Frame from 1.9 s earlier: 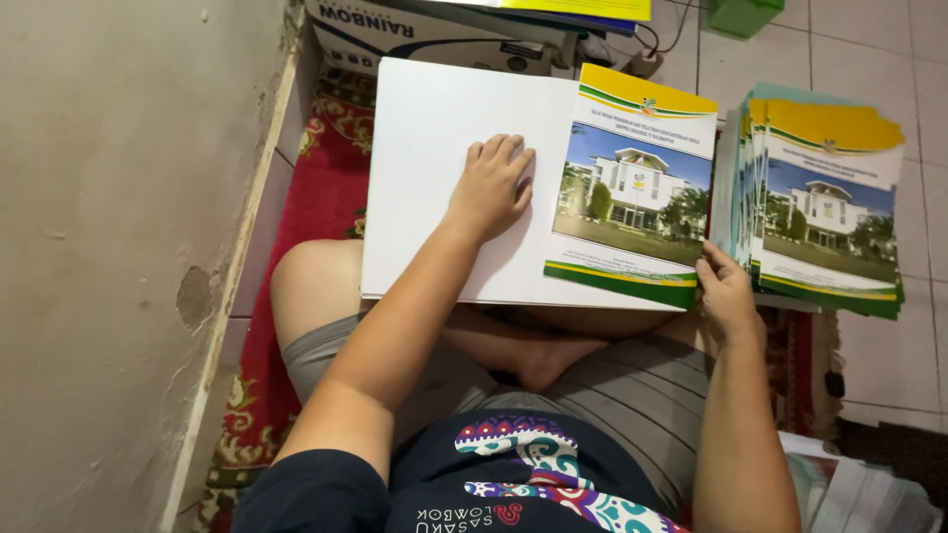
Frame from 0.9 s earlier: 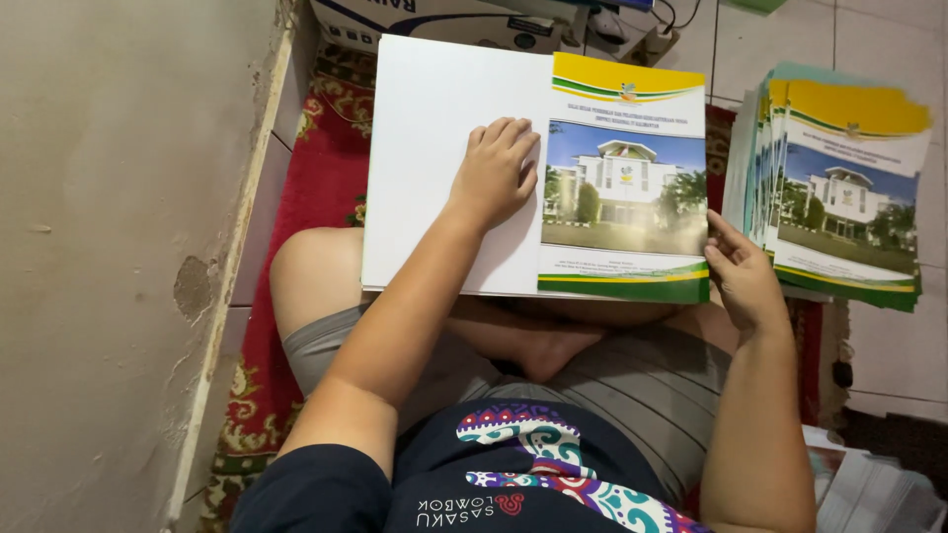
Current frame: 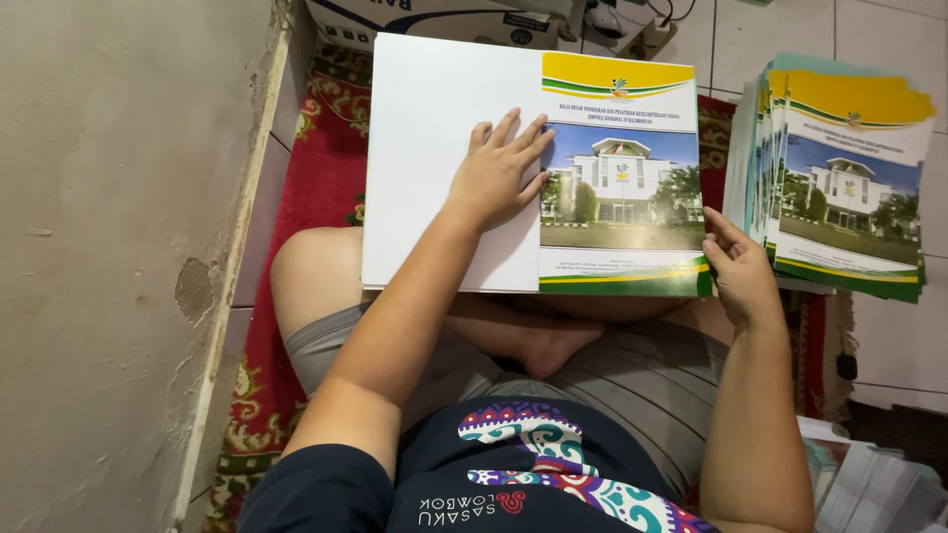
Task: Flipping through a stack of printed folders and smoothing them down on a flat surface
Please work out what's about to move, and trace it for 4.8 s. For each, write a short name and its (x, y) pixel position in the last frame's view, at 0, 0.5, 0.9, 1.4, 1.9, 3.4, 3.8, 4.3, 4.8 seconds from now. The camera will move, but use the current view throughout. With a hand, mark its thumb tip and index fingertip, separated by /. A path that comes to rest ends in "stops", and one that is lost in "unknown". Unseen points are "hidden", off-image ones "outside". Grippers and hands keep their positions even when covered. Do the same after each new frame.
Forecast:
left hand: (547, 176)/(554, 131) (548, 176)/(553, 139) (548, 180)/(552, 138) (609, 310)/(620, 260) (563, 163)/(557, 123) stops
right hand: (704, 242)/(707, 210) (535, 257)/(544, 211) (653, 220)/(688, 191) (651, 228)/(689, 196) (647, 228)/(685, 196) (555, 108)/(547, 68) (650, 103)/(691, 86) (619, 161)/(662, 122) (647, 76)/(696, 62)

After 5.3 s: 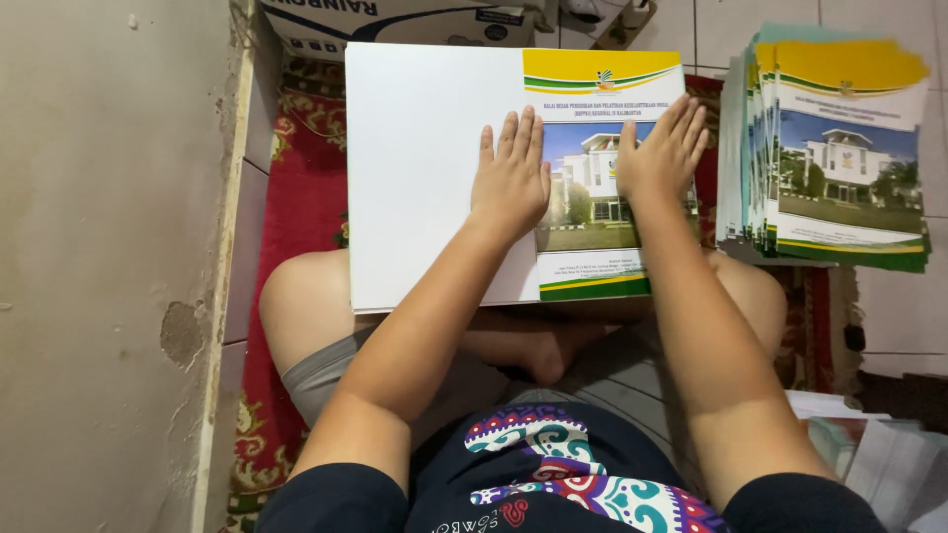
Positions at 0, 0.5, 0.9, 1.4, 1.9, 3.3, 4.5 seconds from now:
left hand: (548, 163)/(538, 118) (551, 168)/(539, 122) (550, 170)/(537, 122) (549, 174)/(536, 129) (548, 170)/(538, 127) (580, 58)/(559, 20) (586, 156)/(567, 111)
right hand: (632, 119)/(690, 97) (561, 135)/(583, 83) (538, 108)/(529, 62) (528, 109)/(532, 64) (519, 61)/(530, 29) (642, 180)/(661, 143) (602, 168)/(611, 129)

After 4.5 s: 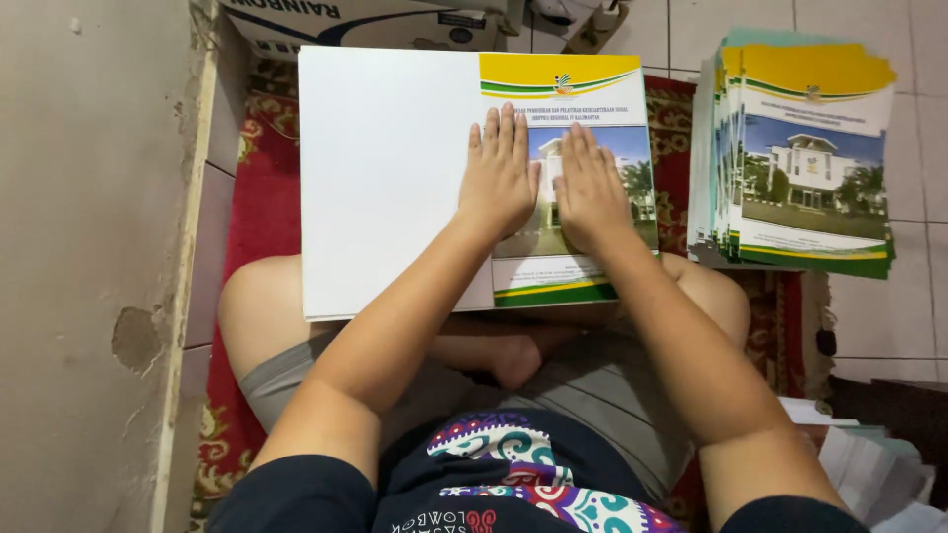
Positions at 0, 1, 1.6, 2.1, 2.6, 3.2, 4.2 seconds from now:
left hand: (539, 164)/(521, 119) (587, 301)/(610, 263) (521, 163)/(504, 119) (523, 164)/(505, 117) (515, 166)/(499, 118) (519, 167)/(499, 114) (522, 155)/(503, 109)
right hand: (554, 176)/(564, 136) (623, 178)/(650, 146) (618, 179)/(648, 145) (550, 111)/(581, 70) (519, 161)/(514, 113) (492, 107)/(477, 65) (604, 239)/(622, 195)

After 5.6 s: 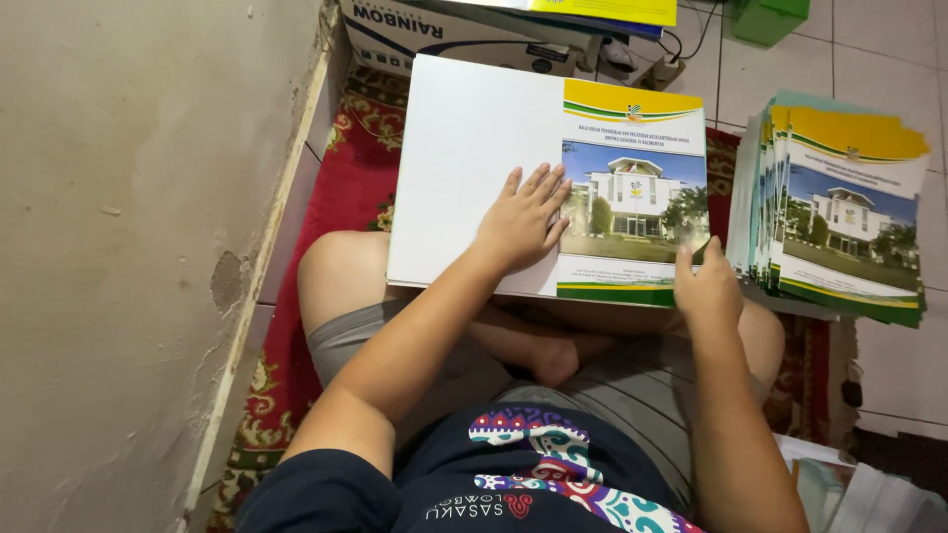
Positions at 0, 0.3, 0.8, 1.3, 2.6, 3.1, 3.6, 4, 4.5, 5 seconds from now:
yellow-green printed folder with white inside: (634, 192) (644, 189) (637, 179) (605, 165) (559, 185) stops
left hand: (569, 223)/(570, 184) (569, 221)/(572, 181) (569, 215)/(572, 179) (536, 188)/(546, 159) (527, 178)/(512, 139) (527, 186)/(526, 145) (525, 184)/(519, 143) (516, 183)/(509, 148) (543, 199)/(537, 161) (546, 127)/(533, 87)
right hand: (680, 250)/(712, 239) (728, 243)/(740, 216) (747, 210)/(713, 192) (585, 222)/(581, 195) (533, 241)/(554, 200) (543, 139)/(562, 102) (599, 118)/(627, 93) (610, 179)/(638, 149) (606, 181)/(636, 149) (615, 178)/(645, 144)

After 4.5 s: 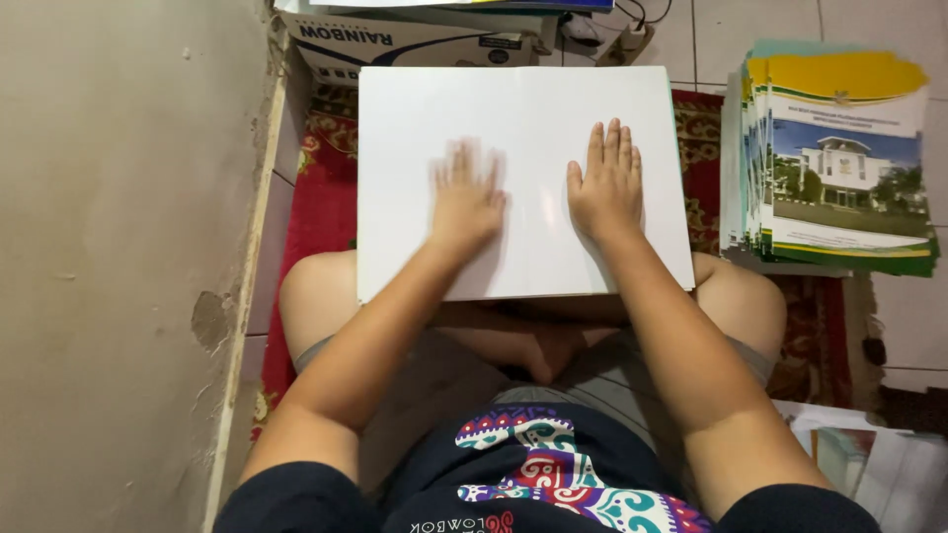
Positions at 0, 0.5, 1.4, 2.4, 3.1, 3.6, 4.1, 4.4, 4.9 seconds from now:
left hand: (508, 195)/(497, 156) (501, 120)/(483, 81) (497, 146)/(476, 106) (519, 155)/(518, 102) (404, 93)/(374, 62) (379, 221)/(350, 193) (562, 240)/(562, 199) (542, 140)/(537, 105) (542, 138)/(538, 100)
right hand: (570, 167)/(598, 130) (579, 163)/(607, 123) (498, 122)/(498, 80) (607, 183)/(655, 149) (610, 182)/(658, 146) (605, 184)/(653, 153) (605, 183)/(653, 151) (606, 185)/(655, 151) (547, 310)/(568, 253)

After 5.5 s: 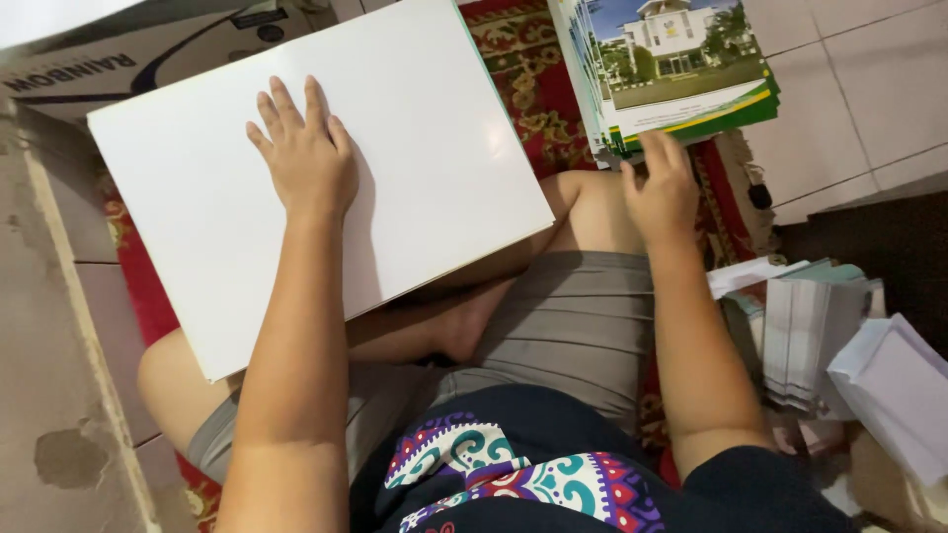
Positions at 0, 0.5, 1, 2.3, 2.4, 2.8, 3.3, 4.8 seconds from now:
yellow-green printed folder with white inside: (677, 41) (671, 29) (668, 15) (450, 133) (444, 137) (438, 138) (428, 136) (428, 136)
left hand: (330, 121)/(308, 80) (328, 121)/(308, 79) (330, 124)/(304, 82) (339, 177)/(314, 138) (342, 186)/(315, 141) (346, 192)/(318, 141) (321, 164)/(323, 136) (406, 151)/(404, 112)
right hand: (627, 162)/(640, 134) (625, 153)/(635, 134) (656, 60)/(646, 74) (568, 189)/(559, 169) (559, 197)/(547, 176) (550, 205)/(535, 184) (371, 195)/(356, 148) (459, 200)/(459, 143)

